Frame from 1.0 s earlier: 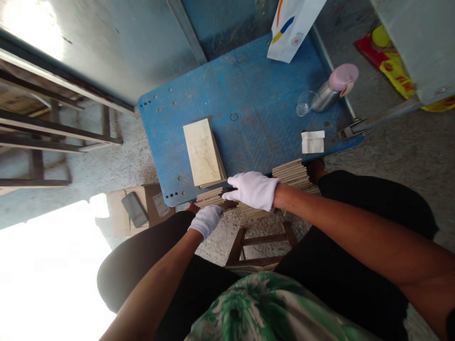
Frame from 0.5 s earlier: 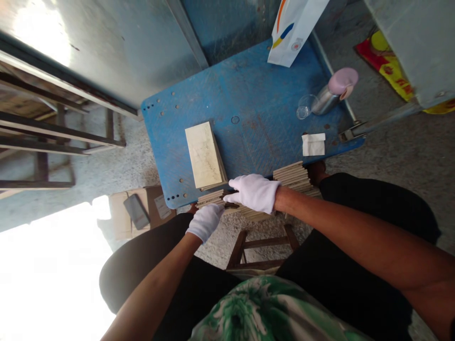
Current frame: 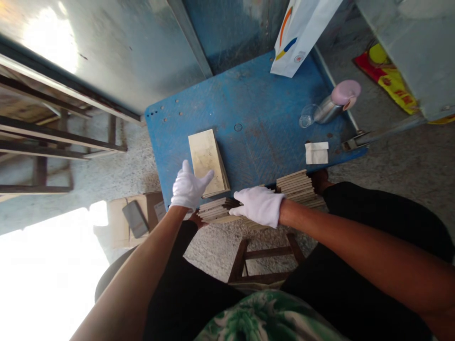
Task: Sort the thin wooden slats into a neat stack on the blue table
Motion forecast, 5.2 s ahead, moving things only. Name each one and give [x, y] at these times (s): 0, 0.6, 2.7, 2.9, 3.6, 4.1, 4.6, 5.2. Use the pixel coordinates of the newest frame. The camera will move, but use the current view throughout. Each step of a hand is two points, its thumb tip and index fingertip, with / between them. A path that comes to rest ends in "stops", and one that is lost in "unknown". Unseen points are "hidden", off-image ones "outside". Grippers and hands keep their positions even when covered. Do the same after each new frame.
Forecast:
thin pale wooden slat: [206, 163] [206, 161] [206, 226] [200, 233] [218, 231] [225, 230] [226, 227] [228, 223]
left hand: [213, 172]/[187, 162] [222, 152]/[188, 146] [174, 213]/[178, 195] [176, 232]/[179, 221] unknown
right hand: [230, 213]/[239, 206] [236, 216]/[243, 204] [229, 237]/[225, 233] [230, 242]/[231, 235] [231, 214]/[241, 208] [233, 213]/[242, 206] stops

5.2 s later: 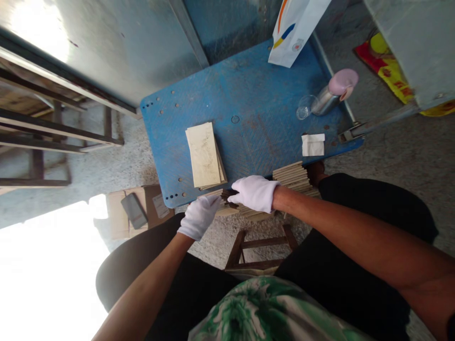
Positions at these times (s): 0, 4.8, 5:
thin pale wooden slat: [204, 154] [224, 213] [225, 214]
left hand: [220, 199]/[218, 198] [224, 215]/[226, 213] [224, 215]/[225, 216]

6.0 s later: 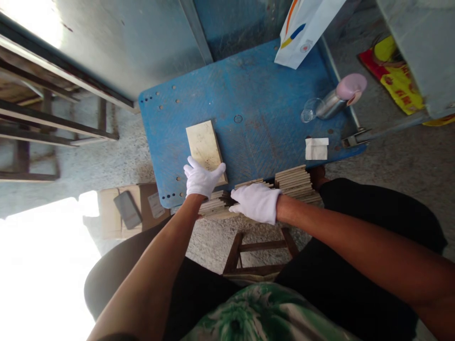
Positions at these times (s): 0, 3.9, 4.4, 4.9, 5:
thin pale wooden slat: [205, 153] [217, 222] [219, 216] stops
left hand: [223, 166]/[188, 159] [220, 227]/[218, 228] [224, 221]/[223, 219] [226, 216]/[223, 217] [228, 216]/[225, 216]
right hand: [230, 210]/[235, 201] [224, 203]/[234, 200] stops

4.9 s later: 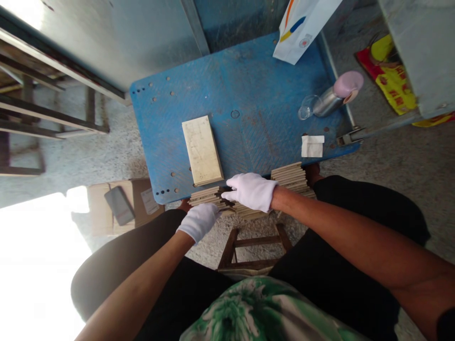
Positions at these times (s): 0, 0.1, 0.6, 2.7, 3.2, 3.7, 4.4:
thin pale wooden slat: [202, 150] [202, 150] [202, 150] [201, 153] [200, 154] [202, 160] [218, 208]
left hand: [222, 212]/[218, 213] [224, 212]/[220, 212] [211, 208]/[207, 209] [209, 228]/[216, 209] [200, 231]/[211, 212] [179, 211]/[186, 200] [182, 184]/[188, 180]
right hand: [222, 196]/[232, 194] [222, 197]/[232, 194] [227, 195]/[231, 192] [183, 161]/[212, 138] [185, 161]/[210, 138] [194, 173]/[218, 142] [211, 221]/[235, 185]

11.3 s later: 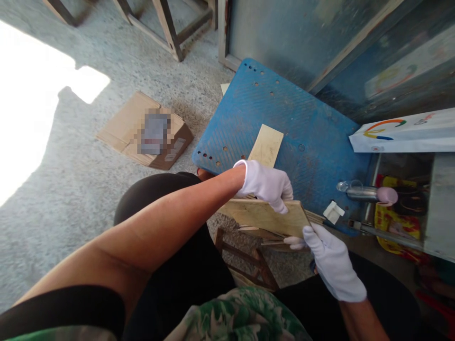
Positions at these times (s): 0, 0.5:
thin pale wooden slat: [264, 217] [254, 217]
left hand: [283, 215]/[289, 216] [269, 219]/[269, 213]
right hand: [301, 228]/[294, 228] [281, 228]/[275, 227]

